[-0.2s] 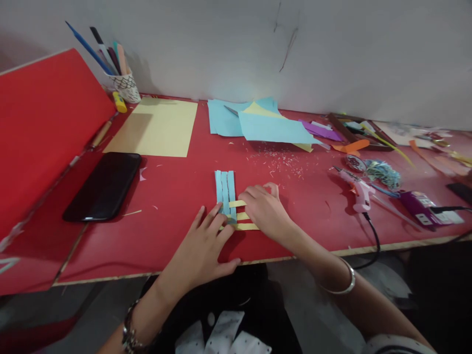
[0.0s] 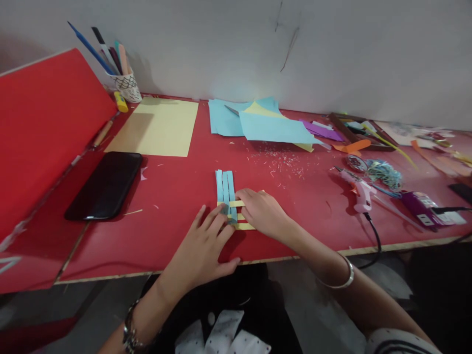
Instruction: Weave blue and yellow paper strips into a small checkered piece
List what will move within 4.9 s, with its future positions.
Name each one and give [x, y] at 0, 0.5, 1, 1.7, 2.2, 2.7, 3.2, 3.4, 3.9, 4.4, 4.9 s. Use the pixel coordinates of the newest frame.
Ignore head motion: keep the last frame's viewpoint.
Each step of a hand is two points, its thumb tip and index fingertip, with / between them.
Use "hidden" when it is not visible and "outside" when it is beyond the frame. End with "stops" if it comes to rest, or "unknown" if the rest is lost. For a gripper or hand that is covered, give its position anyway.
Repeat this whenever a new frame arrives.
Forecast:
blue and yellow woven paper strips: [231, 207] [231, 208] [231, 209] [232, 209] [234, 210] [232, 197] [232, 190] [231, 187] [231, 190] stops
left hand: [237, 254]/[235, 232] [234, 251]/[235, 231] [232, 248]/[236, 230] [231, 242]/[233, 230] [230, 241]/[232, 227] [224, 228]/[231, 215] [228, 208]/[227, 185] [228, 207]/[226, 183] [224, 204]/[224, 191] [225, 203]/[222, 194] [229, 204]/[227, 193]
right hand: [247, 205]/[239, 205] [238, 200]/[247, 210] [237, 202]/[241, 211] [238, 202]/[241, 210] [240, 201]/[243, 209] [239, 209]/[235, 193] [236, 212]/[231, 187] [233, 205]/[229, 182] [233, 204]/[231, 190] stops

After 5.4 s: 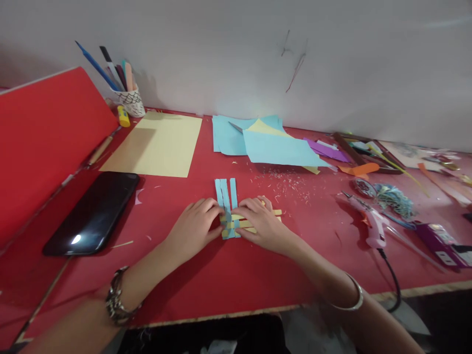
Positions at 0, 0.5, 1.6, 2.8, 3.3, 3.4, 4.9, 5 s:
left hand: [221, 225]/[222, 219] [225, 228]/[222, 221] [224, 234]/[225, 220] [221, 230]/[221, 232] [223, 231]/[230, 216] [224, 228]/[231, 215] [232, 225]/[229, 232] [231, 223]/[230, 229]
right hand: [235, 228]/[230, 218] [237, 229]/[231, 221] [236, 236]/[232, 222] [240, 230]/[240, 232] [238, 232]/[232, 221] [240, 227]/[233, 222] [240, 222]/[241, 230] [241, 222]/[242, 229]

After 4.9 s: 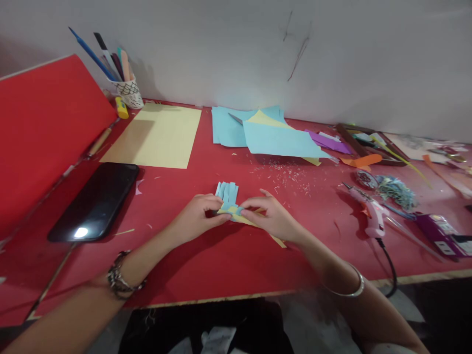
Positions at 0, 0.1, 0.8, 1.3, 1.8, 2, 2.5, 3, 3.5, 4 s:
left hand: [232, 214]/[228, 221] [231, 212]/[230, 218] [230, 208]/[230, 215] [231, 213]/[230, 217] [223, 213]/[233, 208] [209, 209]/[229, 204] [221, 232]/[215, 222] [218, 224]/[217, 227] stops
right hand: [240, 211]/[240, 219] [240, 211]/[242, 218] [239, 207]/[243, 218] [239, 208]/[242, 219] [242, 208]/[240, 216] [242, 215]/[241, 224] [234, 235]/[236, 223] [232, 225]/[237, 226] [232, 224]/[233, 208] [236, 219]/[239, 215]

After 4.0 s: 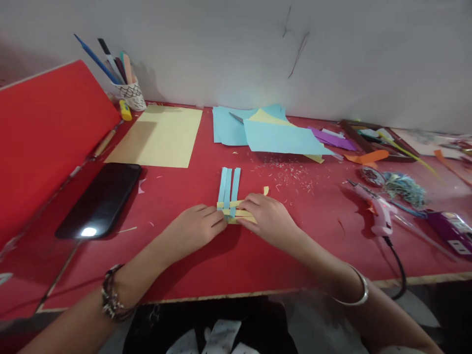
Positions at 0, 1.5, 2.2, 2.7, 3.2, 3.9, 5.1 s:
left hand: [215, 221]/[219, 225] [220, 241]/[230, 225] stops
right hand: [237, 217]/[240, 213] [231, 218]/[224, 215] [226, 214]/[226, 215] [227, 213]/[226, 216] [229, 213]/[226, 214] [230, 214]/[227, 216] [232, 213]/[230, 216]

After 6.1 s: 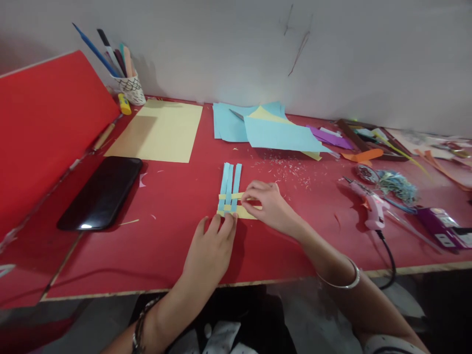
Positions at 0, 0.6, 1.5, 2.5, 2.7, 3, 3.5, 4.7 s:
left hand: [221, 233]/[234, 216] [225, 229]/[234, 214] [222, 229]/[233, 214] [222, 230]/[232, 214] [222, 230]/[232, 214] [222, 231]/[232, 215] [222, 229]/[231, 213] [220, 211]/[221, 202]
right hand: [245, 202]/[243, 205] [242, 202]/[236, 202] [242, 200]/[232, 207] [242, 203]/[234, 200] [241, 204]/[235, 200] [241, 202]/[236, 203] [242, 200]/[238, 203] [221, 223]/[222, 208]

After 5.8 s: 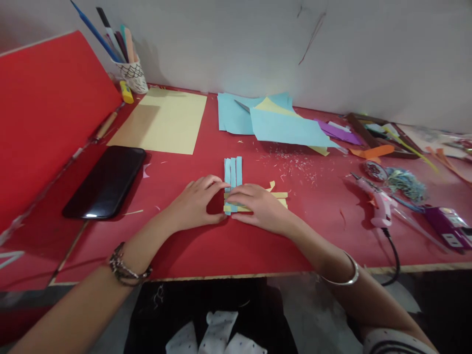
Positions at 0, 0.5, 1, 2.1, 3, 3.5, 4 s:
left hand: [226, 213]/[229, 189] [227, 210]/[227, 195] [227, 205]/[224, 206] [226, 207]/[225, 206] [227, 206]/[230, 190] stops
right hand: [232, 213]/[226, 206] [235, 207]/[227, 206] [234, 212]/[229, 204] [236, 209]/[230, 208] [233, 210]/[233, 189] [234, 209]/[233, 192] [234, 209]/[232, 194]

